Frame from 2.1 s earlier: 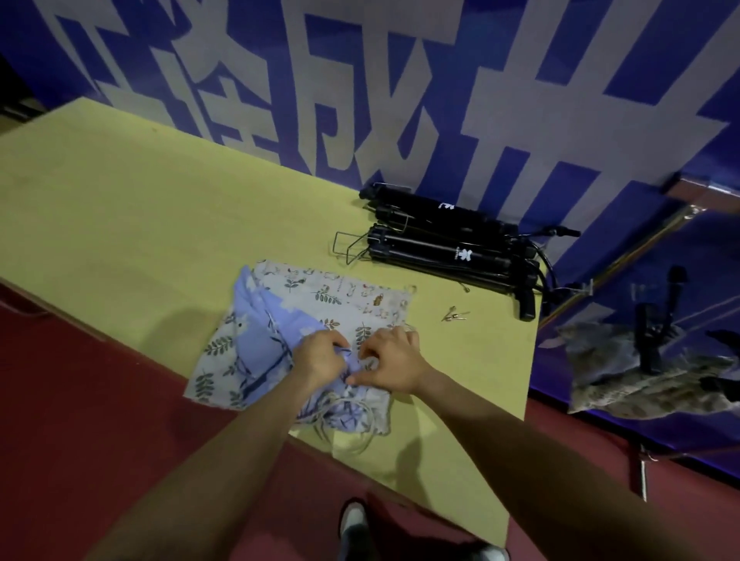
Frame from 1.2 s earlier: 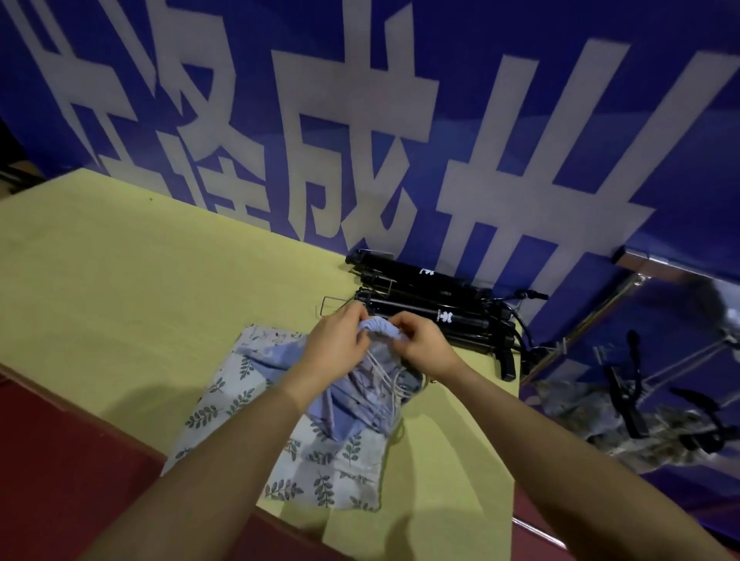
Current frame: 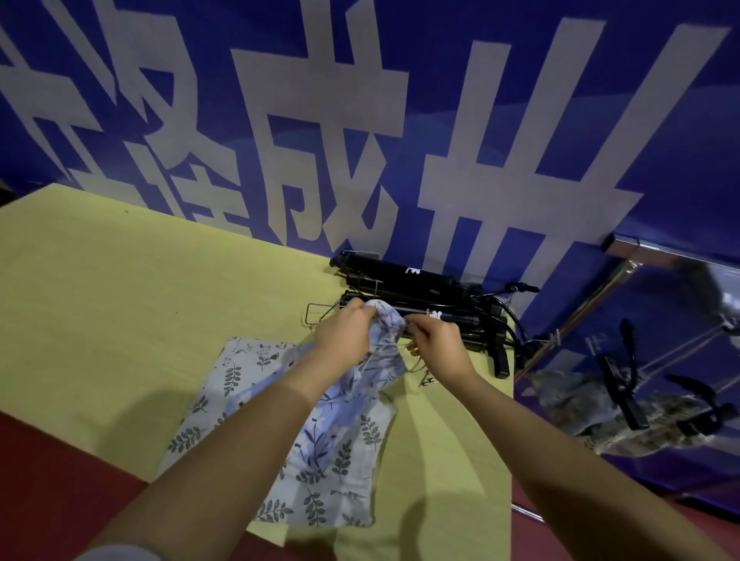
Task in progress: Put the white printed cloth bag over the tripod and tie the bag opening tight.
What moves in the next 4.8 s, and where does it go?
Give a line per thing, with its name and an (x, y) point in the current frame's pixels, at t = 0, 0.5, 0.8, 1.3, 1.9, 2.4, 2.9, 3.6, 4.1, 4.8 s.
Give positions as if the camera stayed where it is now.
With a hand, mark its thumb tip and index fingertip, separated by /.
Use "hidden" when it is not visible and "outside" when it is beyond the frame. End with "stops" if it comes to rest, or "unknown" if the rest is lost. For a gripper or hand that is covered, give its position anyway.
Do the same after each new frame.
blue floral drawstring bag: (341, 387) (323, 381) (320, 378) (325, 382) (324, 378) (326, 371) (320, 352) (347, 325) (352, 333) (350, 336)
black hand pump with T-handle: (414, 279) (414, 279) (414, 279) (414, 279) (414, 279) (414, 279) (414, 279) (414, 279) (414, 267) (421, 244)
small metal inflation needle: (427, 378) (427, 378) (427, 378) (446, 368) hidden hidden hidden hidden hidden hidden
left hand: (356, 328)/(369, 306) (362, 337)/(374, 320) (383, 347)/(385, 316) (362, 346)/(384, 309) (341, 319)/(357, 286) (327, 314)/(338, 270) (335, 289)/(336, 234) (337, 293)/(333, 268) (352, 293)/(350, 285) (352, 288)/(354, 268)
right hand: (412, 325)/(403, 322) (452, 362)/(439, 356) (449, 379)/(441, 367) (462, 372)/(449, 366) (364, 328)/(361, 328) (370, 320)/(360, 297) (364, 273)/(359, 244) (397, 278)/(397, 274) (404, 276)/(411, 266) (409, 265)/(415, 240)

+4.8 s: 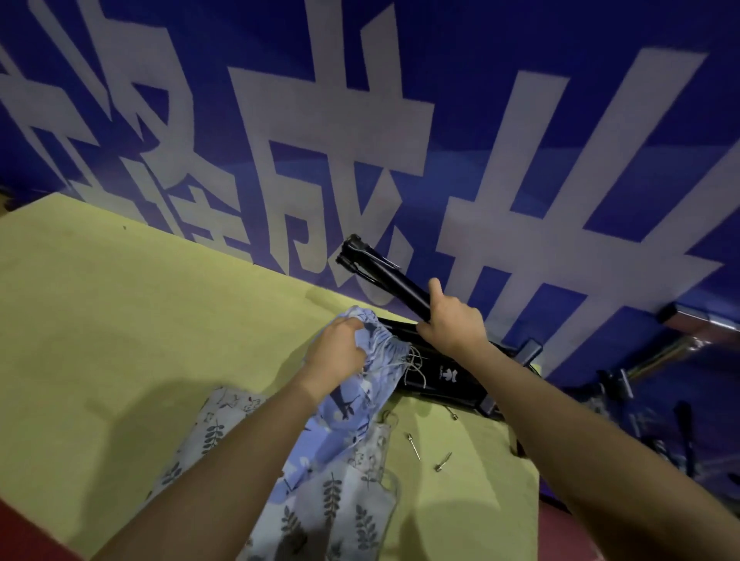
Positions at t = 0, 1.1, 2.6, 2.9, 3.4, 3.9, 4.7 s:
blue floral drawstring bag: (349, 403) (313, 453) (341, 461) (345, 486) (350, 471) (346, 483) (338, 463)
black hand pump with T-handle: (439, 315) outside (248, 523) outside outside outside outside
left hand: (354, 345)/(359, 318) (332, 418)/(351, 333) (340, 349)/(319, 349) (351, 357)/(329, 339) (355, 357)/(333, 321) (365, 349)/(364, 330) (351, 341)/(345, 326)
right hand: (422, 320)/(431, 291) (433, 413)/(417, 378) (412, 356)/(411, 353) (360, 334)/(375, 286) (358, 376)/(375, 336) (386, 390)/(375, 359) (454, 286)/(422, 312)

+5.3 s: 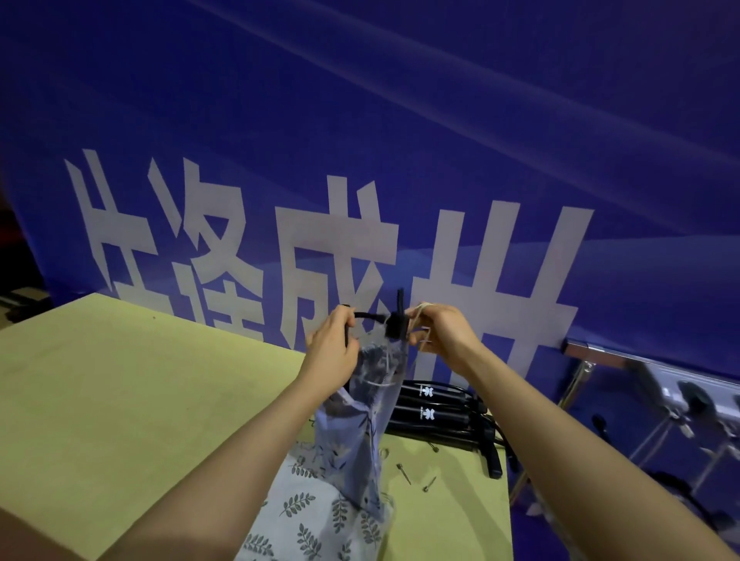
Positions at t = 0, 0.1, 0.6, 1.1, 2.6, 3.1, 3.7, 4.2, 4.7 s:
blue floral drawstring bag: (356, 428) (355, 430) (366, 429) (366, 432) (393, 425) (447, 417) (561, 511) outside outside
black hand pump with T-handle: (361, 370) (361, 374) (359, 371) (356, 370) (371, 355) (411, 341) (504, 429) outside outside
left hand: (351, 333)/(355, 326) (351, 331)/(358, 317) (373, 325)/(367, 299) (377, 345)/(354, 286) (355, 307)/(353, 286) (400, 306)/(405, 303) (541, 340)/(544, 350) (641, 382)/(654, 404) (675, 434)/(687, 452)
right hand: (420, 311)/(405, 319) (424, 320)/(407, 322) (427, 326)/(420, 332) (427, 322)/(419, 344) (417, 268)/(405, 257) (432, 213)/(447, 218) (550, 276)/(593, 287) (736, 384)/outside outside

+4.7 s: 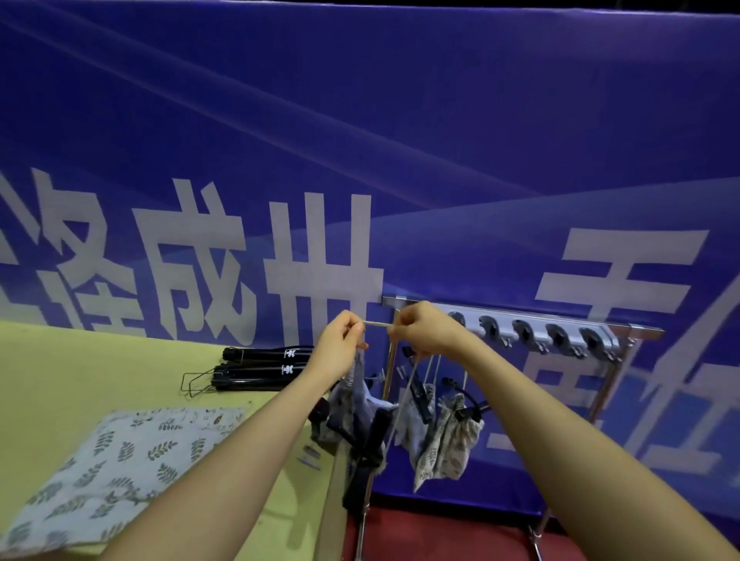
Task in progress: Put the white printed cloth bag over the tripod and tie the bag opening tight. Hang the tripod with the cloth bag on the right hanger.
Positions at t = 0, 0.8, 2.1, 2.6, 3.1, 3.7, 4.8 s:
blue floral drawstring bag: (361, 422) (392, 465) (488, 471) (512, 467) (473, 449) (481, 452) (481, 452)
black hand pump with T-handle: (372, 445) (416, 410) (497, 423) (518, 420) (493, 414) stops
left hand: (359, 321)/(364, 330) (394, 383)/(402, 383) (518, 351)/(511, 359) (519, 349)/(525, 354) (496, 343)/(502, 351) (486, 360)/(491, 363) (265, 402)/(271, 403)
right hand: (387, 329)/(394, 341) (420, 276)/(417, 290) (513, 341)/(517, 353) (533, 341)/(531, 346) (515, 342)/(511, 348) (512, 365)/(510, 370) (313, 389)/(305, 393)

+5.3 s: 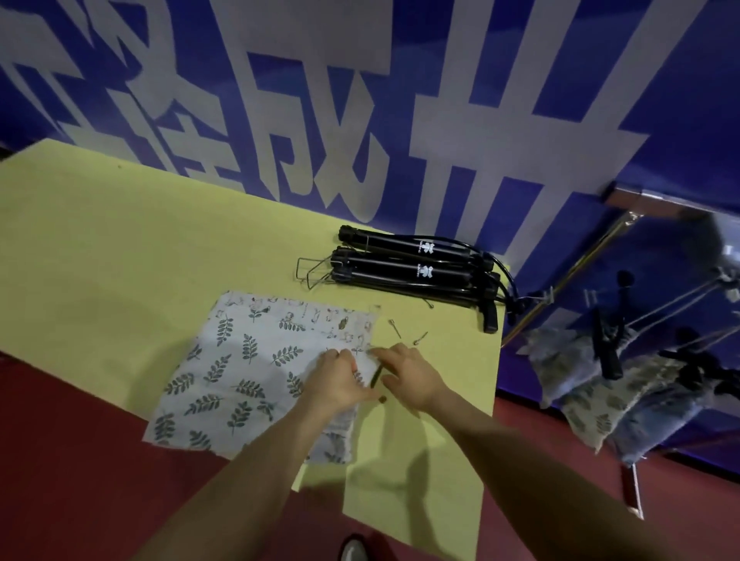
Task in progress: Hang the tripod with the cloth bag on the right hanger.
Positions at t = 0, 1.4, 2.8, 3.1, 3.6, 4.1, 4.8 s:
white leaf-print drawstring bag: (260, 382) (281, 366) (282, 366) (277, 381) (275, 387) (274, 377) (296, 364)
black hand pump with wire foot: (412, 270) (412, 270) (412, 270) (407, 268) (406, 266) (417, 265) (433, 286)
small metal inflation needle: (420, 338) (421, 338) (394, 280) hidden hidden hidden hidden
left hand: (378, 390)/(355, 371) (369, 325)/(367, 263) (342, 303)/(348, 265) (341, 296)/(343, 277) (345, 302)/(348, 282) (339, 300)/(343, 272) (336, 314)/(332, 264)
right hand: (388, 377)/(373, 351) (432, 342)/(420, 328) (399, 282)/(393, 278) (400, 277)/(404, 258) (401, 283)/(397, 269) (396, 270)/(397, 241) (411, 297)/(403, 265)

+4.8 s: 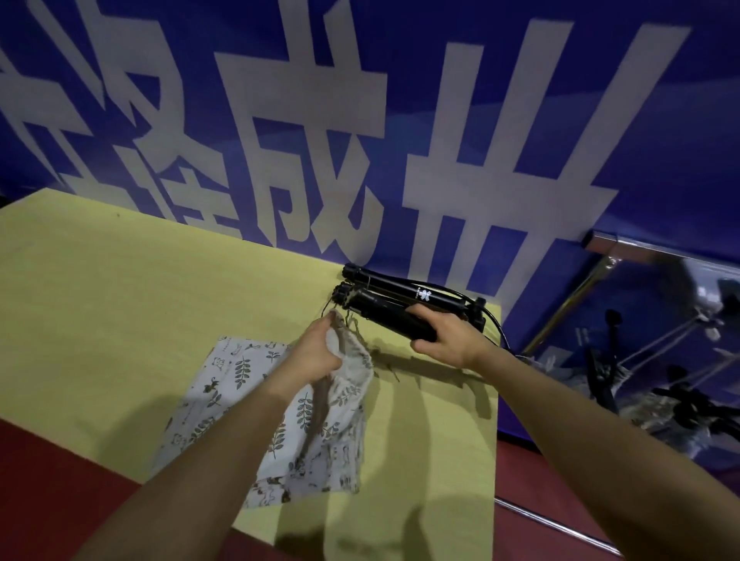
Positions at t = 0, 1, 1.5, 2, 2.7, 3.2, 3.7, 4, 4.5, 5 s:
white leaf-print drawstring bag: (289, 411) (279, 426) (274, 420) (276, 413) (253, 417) (273, 406) (260, 410) (285, 415) (284, 406) (279, 408)
black hand pump with wire foot: (430, 330) (421, 321) (428, 295) (422, 305) (410, 316) (402, 323) (404, 324) (410, 295) (353, 199) (338, 199)
left hand: (335, 360)/(331, 309) (320, 376)/(332, 306) (326, 360)/(332, 287) (320, 343)/(311, 284) (293, 335)/(312, 273) (291, 327)/(326, 278) (294, 321)/(322, 265) (344, 324)/(326, 296) (337, 284)/(321, 288) (324, 286)/(310, 279)
right hand: (410, 341)/(401, 310) (399, 326)/(370, 303) (412, 318)/(384, 292) (393, 309)/(393, 273) (380, 328)/(375, 305) (373, 332)/(362, 301) (358, 337)/(356, 312) (356, 310)/(350, 285) (354, 288)/(359, 268) (357, 254)/(357, 237)

